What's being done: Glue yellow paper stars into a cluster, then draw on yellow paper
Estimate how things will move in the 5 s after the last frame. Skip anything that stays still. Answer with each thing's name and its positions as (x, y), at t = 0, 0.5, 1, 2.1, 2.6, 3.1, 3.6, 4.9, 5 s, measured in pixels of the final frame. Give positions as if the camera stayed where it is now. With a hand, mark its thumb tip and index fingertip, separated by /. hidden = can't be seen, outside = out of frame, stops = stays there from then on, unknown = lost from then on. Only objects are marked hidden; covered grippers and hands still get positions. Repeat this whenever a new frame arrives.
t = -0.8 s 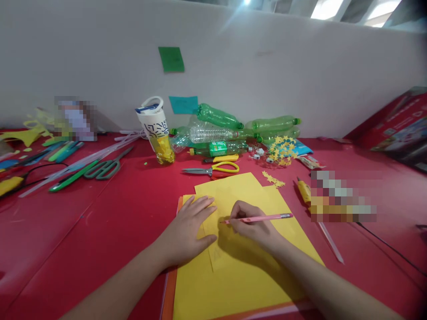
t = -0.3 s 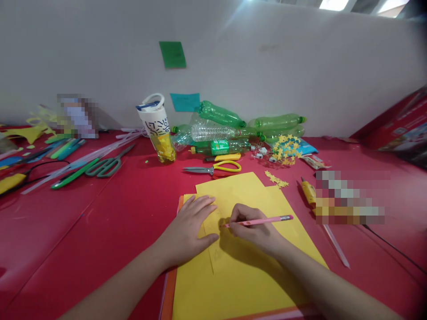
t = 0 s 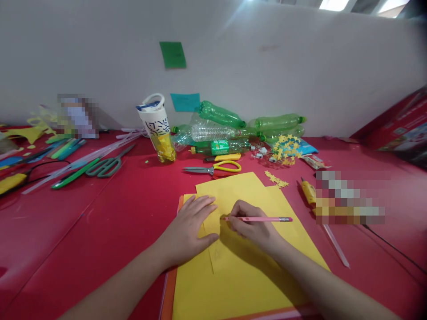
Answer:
pink pencil: (259, 219) (261, 218) (263, 217) (262, 223) (263, 224) (260, 229) (267, 221) (261, 224) (260, 225)
left hand: (218, 236)/(220, 209) (217, 236)/(221, 210) (218, 237)/(221, 211) (218, 237)/(222, 211) (218, 237)/(221, 211) (218, 237)/(221, 210) (213, 228)/(218, 209) (214, 236)/(219, 211) (214, 236)/(219, 211)
right hand: (231, 218)/(234, 222) (235, 219)/(237, 222) (237, 223)/(241, 224) (233, 220)/(236, 225) (235, 222)/(239, 225) (231, 229)/(235, 233) (237, 219)/(238, 221) (232, 224)/(235, 229) (232, 223)/(235, 228)

